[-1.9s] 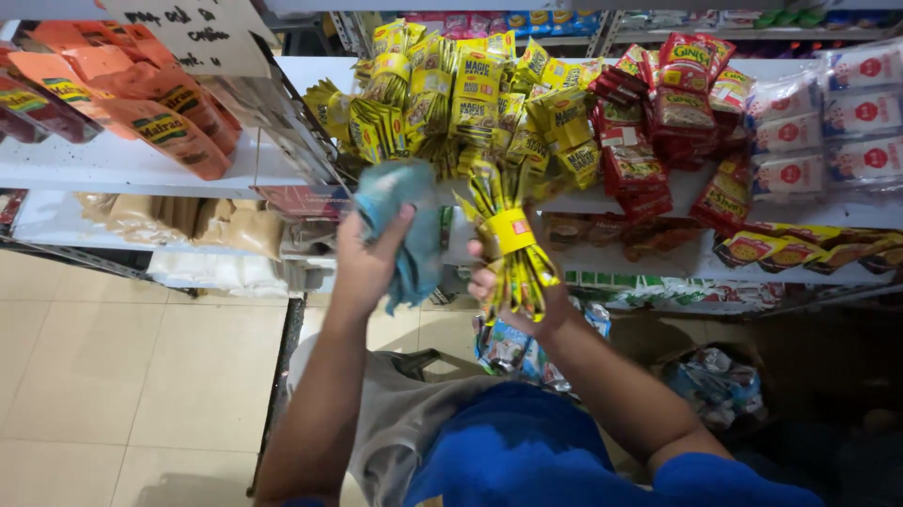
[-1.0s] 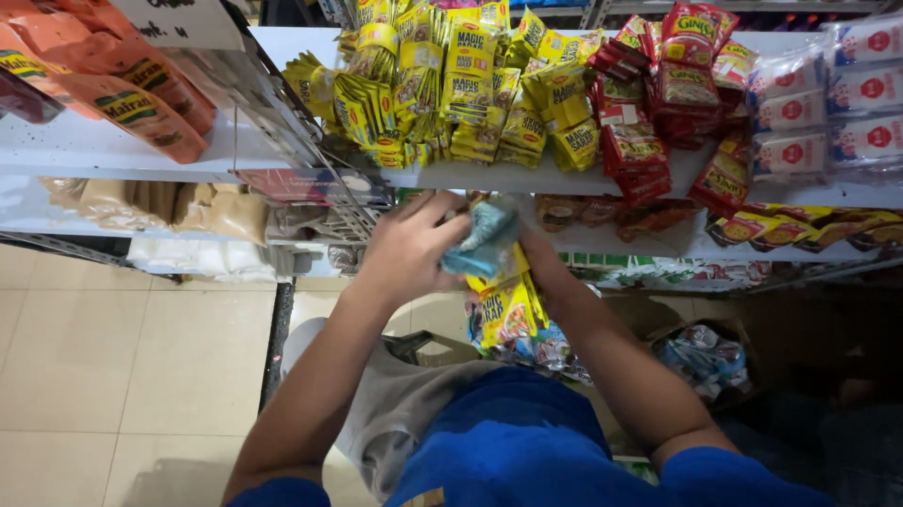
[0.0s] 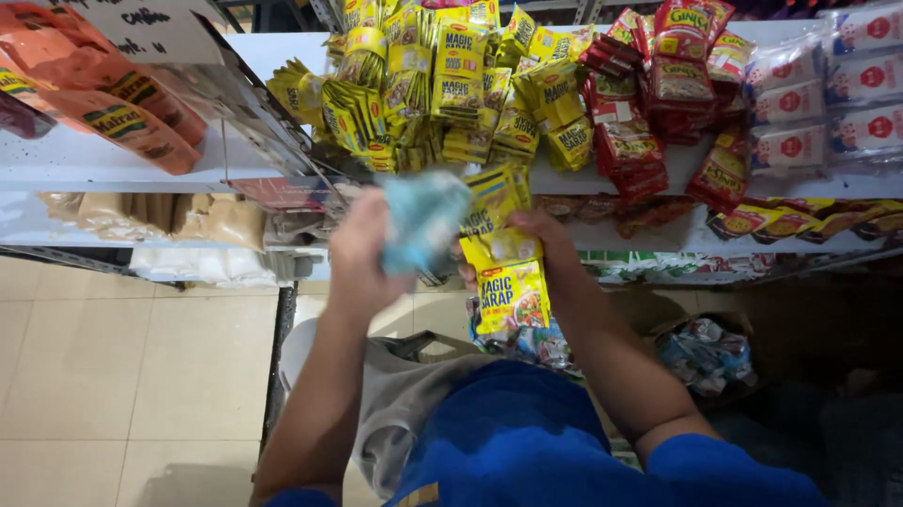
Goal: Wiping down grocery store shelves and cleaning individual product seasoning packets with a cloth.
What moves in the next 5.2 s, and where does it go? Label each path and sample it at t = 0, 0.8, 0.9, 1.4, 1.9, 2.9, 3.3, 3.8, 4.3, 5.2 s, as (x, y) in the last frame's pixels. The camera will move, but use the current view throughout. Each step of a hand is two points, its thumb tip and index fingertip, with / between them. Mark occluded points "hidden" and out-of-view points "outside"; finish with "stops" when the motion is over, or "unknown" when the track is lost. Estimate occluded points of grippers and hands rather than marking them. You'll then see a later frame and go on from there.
light blue cloth: (420, 223) (498, 308) (494, 333) (485, 327) (476, 307) (479, 256) (461, 260) (410, 204) (462, 286) (437, 251)
yellow seasoning packet bundle: (502, 251) (491, 227) (502, 234) (494, 232) (489, 220) (488, 199) (478, 204) (474, 231) (478, 213) (463, 203)
left hand: (431, 235)/(422, 221) (486, 331)/(494, 283) (484, 347)/(492, 301) (479, 335)/(474, 305) (468, 327)/(457, 293) (459, 258)/(464, 242) (437, 267)/(447, 251) (402, 205)/(399, 203) (448, 298)/(453, 258) (412, 238)/(433, 223)
right hand: (518, 202)/(472, 237) (506, 191)/(481, 208) (513, 185)/(477, 207) (498, 187)/(470, 212) (505, 175)/(466, 206) (496, 178)/(474, 188) (487, 213)/(480, 188) (480, 187)/(454, 196) (497, 171)/(466, 190) (480, 182)/(450, 186)

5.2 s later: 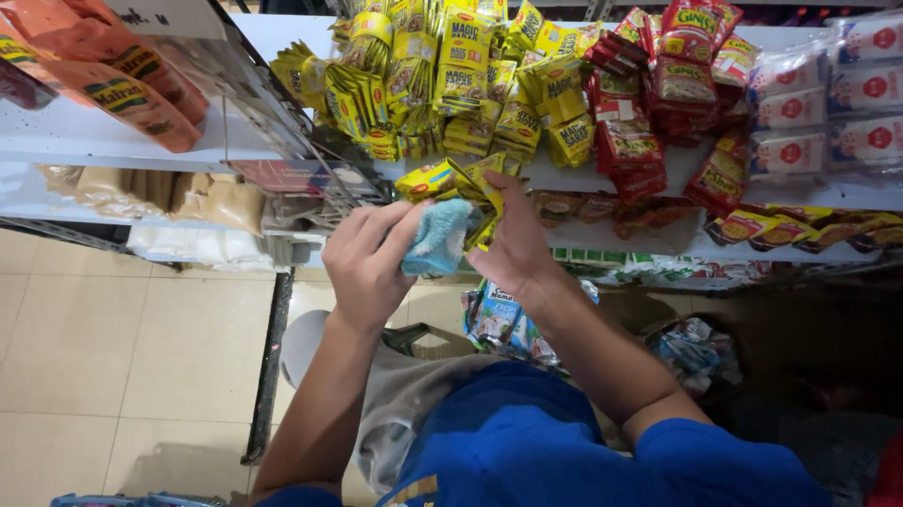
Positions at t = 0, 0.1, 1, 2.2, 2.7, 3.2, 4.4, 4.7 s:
light blue cloth: (439, 238) (448, 247) (400, 261) (443, 247) (469, 278) (410, 263) (383, 251) (377, 262)
yellow seasoning packet bundle: (466, 193) (462, 195) (454, 204) (444, 187) (457, 196) (440, 175) outside outside
left hand: (414, 224)/(436, 209) (420, 229)/(440, 218) (394, 249)/(393, 239) (412, 252)/(423, 241) (448, 275)/(454, 261) (424, 252)/(410, 244) (379, 241)/(371, 233) (368, 246)/(363, 234)
right hand: (483, 172)/(453, 175) (486, 177)/(455, 180) (458, 190)/(456, 180) (458, 202)/(447, 174) (476, 180)/(468, 163) (491, 153)/(484, 175) outside outside

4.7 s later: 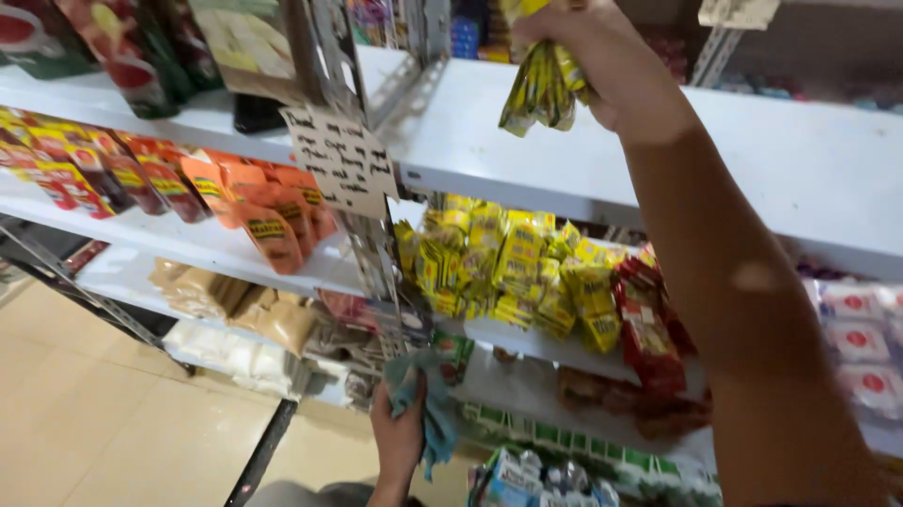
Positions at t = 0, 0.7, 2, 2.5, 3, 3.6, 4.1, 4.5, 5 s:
light blue cloth: (422, 401) (381, 431) (405, 438) (420, 448) (435, 446) (441, 418) (473, 435) (479, 387) (482, 382)
yellow seasoning packet bundle: (545, 49) (440, 113) (468, 157) (468, 157) hidden hidden hidden hidden hidden
yellow seasoning packet bundle: (521, 255) (521, 255) (521, 255) (521, 255) (522, 245) (527, 315) (546, 368) (538, 385) (526, 385)
left hand: (419, 385)/(415, 373) (377, 418)/(373, 411) (399, 420)/(399, 416) (411, 429)/(412, 430) (428, 430)/(428, 431) (454, 392)/(431, 391) (492, 422)/(467, 406) (487, 385)/(468, 376) (488, 387)/(462, 385)
right hand: (537, 61)/(533, 10) (415, 127)/(416, 80) (482, 271)/(485, 277) (507, 242)/(554, 217) (526, 254)/(549, 238) (532, 315)/(532, 307) (528, 361)/(552, 349) (500, 384)/(533, 367) (509, 388)/(525, 375)

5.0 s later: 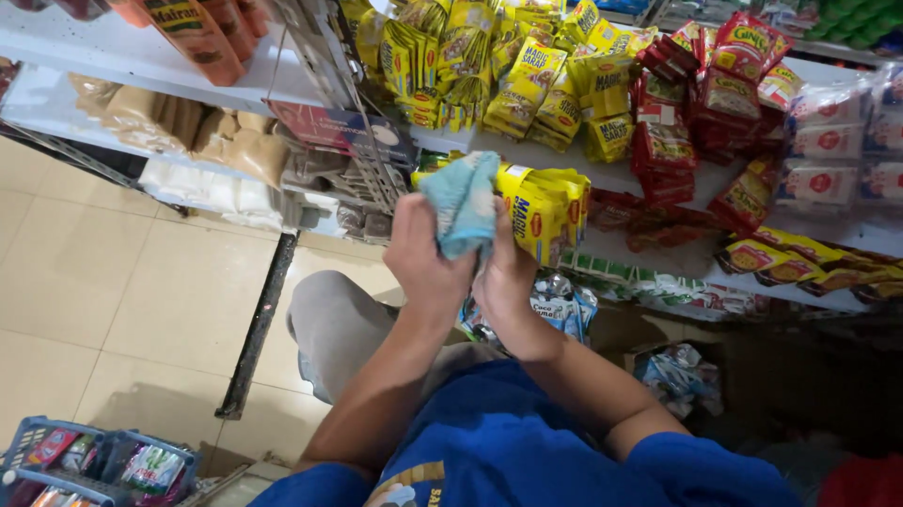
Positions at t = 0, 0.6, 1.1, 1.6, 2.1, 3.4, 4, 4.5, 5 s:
light blue cloth: (461, 203) (415, 192) (426, 225) (440, 209) (469, 254) (460, 199) (461, 198) (434, 206) (430, 223)
yellow seasoning packet bundle: (514, 201) (519, 204) (525, 200) (513, 206) (532, 194) (538, 192) (533, 186) (563, 185) (565, 204)
left hand: (469, 207)/(439, 208) (436, 194)/(408, 193) (437, 210)/(421, 200) (464, 209)/(429, 202) (488, 245)/(479, 227) (476, 202)/(475, 186) (474, 203)/(475, 182) (446, 206)/(444, 216) (446, 224)/(437, 235)
right hand: (496, 211)/(514, 196) (507, 207)/(536, 190) (520, 215)/(537, 200) (492, 228)/(509, 206) (505, 237)/(521, 209) (518, 230)/(524, 214) (517, 222)/(536, 198) (524, 237)/(540, 204) (561, 217)/(552, 215)

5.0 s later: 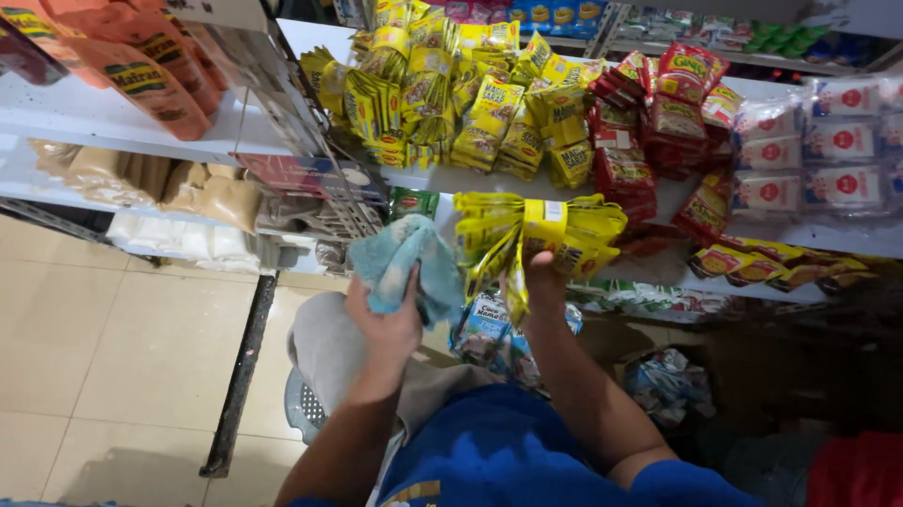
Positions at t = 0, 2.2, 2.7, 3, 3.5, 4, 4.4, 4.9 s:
light blue cloth: (409, 266) (396, 268) (425, 276) (427, 277) (368, 233) (420, 267) (434, 278) (419, 305)
yellow seasoning packet bundle: (540, 232) (536, 243) (507, 258) (519, 252) (524, 244) (515, 222) (521, 213) (511, 197)
left hand: (425, 266)/(417, 277) (409, 258)/(395, 275) (434, 284)/(430, 268) (437, 268)/(437, 255) (383, 216)/(365, 212) (433, 265)/(431, 243) (434, 272)/(438, 255) (421, 292)/(414, 290)
right hand: (538, 242)/(530, 240) (525, 267)/(524, 258) (510, 311)/(501, 238) (511, 283)/(501, 243) (542, 246)/(513, 233) (530, 243)/(520, 232) (524, 232)/(499, 222) (538, 202)/(512, 189)

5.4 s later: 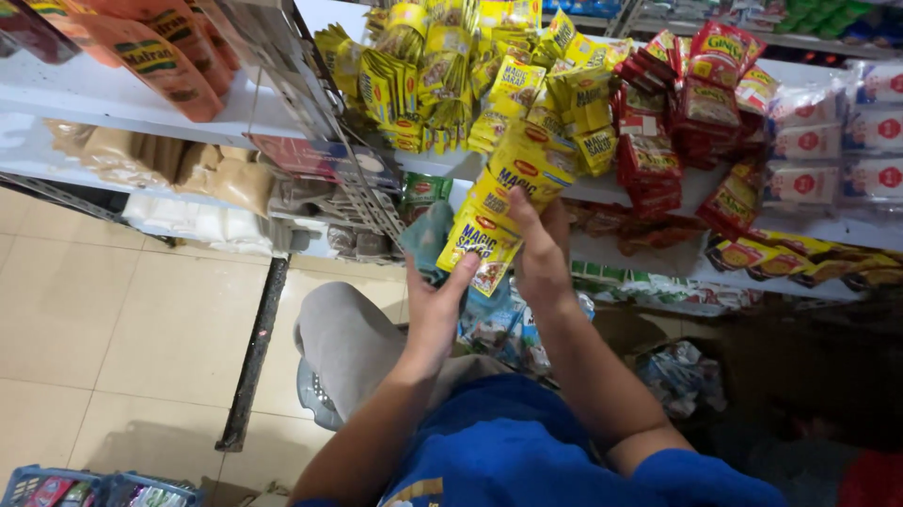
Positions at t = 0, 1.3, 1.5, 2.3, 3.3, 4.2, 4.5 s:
light blue cloth: (430, 242) (420, 275) (417, 278) (396, 284) (464, 202) (417, 155) (438, 226)
yellow seasoning packet bundle: (505, 204) (497, 223) (495, 227) (466, 215) (469, 246) (469, 249) (485, 240)
left hand: (477, 257)/(434, 227) (452, 277)/(428, 249) (449, 280)/(419, 256) (438, 269)/(419, 258) (447, 209)/(458, 172) (417, 169)/(432, 128) (426, 233)/(447, 186)
right hand: (513, 195)/(524, 171) (520, 218)/(470, 176) (505, 232)/(473, 164) (480, 225)/(508, 190) (464, 262)/(477, 206) (479, 271)/(484, 207) (488, 270)/(501, 195)

